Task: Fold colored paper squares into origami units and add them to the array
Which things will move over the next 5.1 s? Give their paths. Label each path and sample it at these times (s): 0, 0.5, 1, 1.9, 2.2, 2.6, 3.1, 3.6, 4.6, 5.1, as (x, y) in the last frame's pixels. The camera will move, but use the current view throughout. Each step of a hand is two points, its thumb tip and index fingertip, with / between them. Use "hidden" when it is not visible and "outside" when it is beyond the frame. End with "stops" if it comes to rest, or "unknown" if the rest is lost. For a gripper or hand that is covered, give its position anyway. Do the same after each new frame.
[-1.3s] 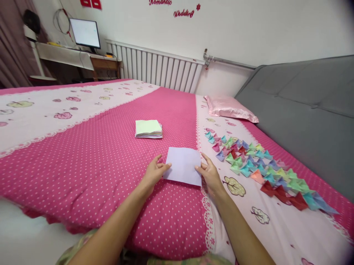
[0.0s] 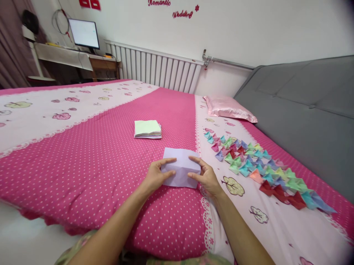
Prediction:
lavender paper square: (181, 168) (180, 166) (181, 160) (180, 171) (181, 170) (180, 173) (182, 176) (178, 169) (180, 182) (182, 177)
left hand: (178, 172)/(176, 160) (175, 169)/(175, 162) (174, 167)/(174, 164) (168, 157)/(171, 159) (169, 157)/(175, 161) (177, 168)/(177, 170) (180, 170)/(180, 177) (170, 159)/(173, 167) (179, 171)/(178, 173) (172, 168)/(171, 168)
right hand: (189, 173)/(190, 157) (189, 170)/(188, 163) (191, 167)/(190, 166) (197, 162)/(192, 166) (198, 162)/(192, 166) (194, 165)/(192, 163) (189, 170)/(186, 171) (195, 165)/(193, 167) (186, 176)/(184, 174) (191, 170)/(189, 168)

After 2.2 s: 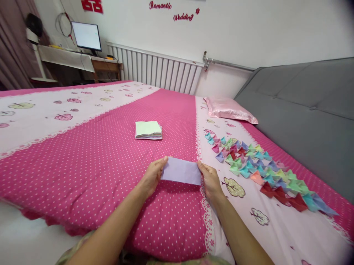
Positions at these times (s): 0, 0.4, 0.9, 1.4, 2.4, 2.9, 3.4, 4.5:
lavender paper square: (181, 171) (180, 174) (182, 177) (179, 170) (180, 183) (183, 178) (189, 162) (178, 162)
left hand: (170, 158)/(175, 162) (177, 169)/(178, 171) (181, 170)/(181, 178) (170, 160)/(174, 168) (179, 172)/(178, 174) (173, 169)/(172, 168) (170, 165)/(170, 168) (176, 164)/(182, 160)
right hand: (199, 163)/(193, 167) (194, 166)/(192, 164) (189, 170)/(187, 171) (195, 166)/(194, 167) (186, 177)/(185, 175) (191, 170)/(190, 169) (199, 165)/(200, 158) (191, 168)/(191, 157)

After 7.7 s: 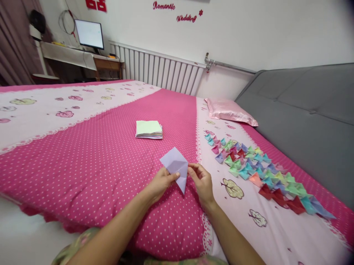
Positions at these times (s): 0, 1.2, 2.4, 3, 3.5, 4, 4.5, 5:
lavender paper square: (176, 166) (186, 163) (176, 177) (176, 169) (179, 166) (181, 168) (182, 167) (181, 172)
left hand: (184, 173)/(186, 169) (187, 180)/(186, 181) (177, 168)/(180, 168) (172, 163)/(181, 167) (181, 177)/(185, 169) (183, 174)/(182, 175) (185, 178)/(184, 175) (182, 173)/(183, 175)
right hand: (189, 170)/(189, 165) (194, 166)/(196, 174) (190, 174)/(184, 169) (184, 176)/(182, 176) (184, 174)/(186, 175) (185, 176)/(187, 173) (184, 176)/(186, 169) (187, 173)/(191, 160)

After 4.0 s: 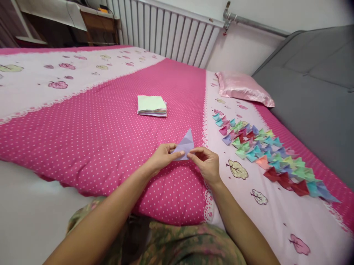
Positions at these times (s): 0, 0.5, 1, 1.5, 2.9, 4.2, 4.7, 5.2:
lavender paper square: (185, 146) (186, 146) (185, 151) (184, 150) (184, 151) (183, 150) (177, 144) (167, 136)
left hand: (186, 153)/(185, 154) (188, 157)/(188, 154) (186, 152)/(186, 154) (187, 154)/(187, 156) (186, 156)/(185, 152) (185, 152)/(183, 154) (180, 147)/(178, 148) (172, 141)/(171, 141)
right hand: (189, 155)/(191, 152) (187, 155)/(190, 148) (192, 152)/(196, 139) (194, 149)/(193, 153) (190, 151)/(189, 154) (189, 151)/(187, 154) (186, 154)/(186, 160) (185, 158)/(185, 160)

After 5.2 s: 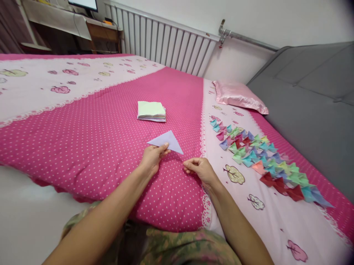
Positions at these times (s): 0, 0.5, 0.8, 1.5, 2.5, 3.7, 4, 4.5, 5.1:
lavender paper square: (167, 141) (184, 156) (183, 156) (171, 143) (176, 149) (183, 152) (186, 153) stops
left hand: (171, 146)/(170, 146) (187, 158)/(184, 158) (187, 158)/(185, 159) (175, 146)/(173, 146) (182, 151)/(184, 159) (180, 159)/(176, 163) (184, 159)/(180, 155) (184, 159)/(185, 156) (183, 160)/(185, 155)
right hand: (184, 162)/(184, 164) (193, 156)/(192, 154) (192, 156)/(193, 158) (190, 159)/(190, 160) (182, 162)/(181, 152) (184, 159)/(184, 154) (187, 156)/(188, 152) stops

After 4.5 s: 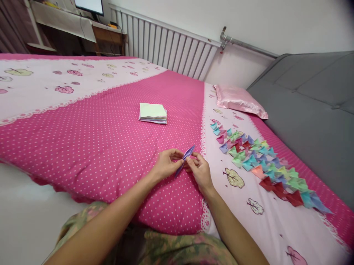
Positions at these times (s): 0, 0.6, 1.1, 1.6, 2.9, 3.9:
lavender paper square: (186, 156) (186, 157) (184, 163) (182, 158) (187, 169) (191, 165)
left hand: (185, 161)/(185, 158) (184, 162)/(186, 157) (178, 159)/(185, 154) (179, 157)/(183, 151) (192, 169)/(187, 173) (186, 179)/(185, 178)
right hand: (188, 158)/(188, 154) (188, 160)/(188, 154) (187, 164)/(186, 153) (193, 162)/(185, 154) (193, 158)/(192, 160) (199, 154)/(199, 155)

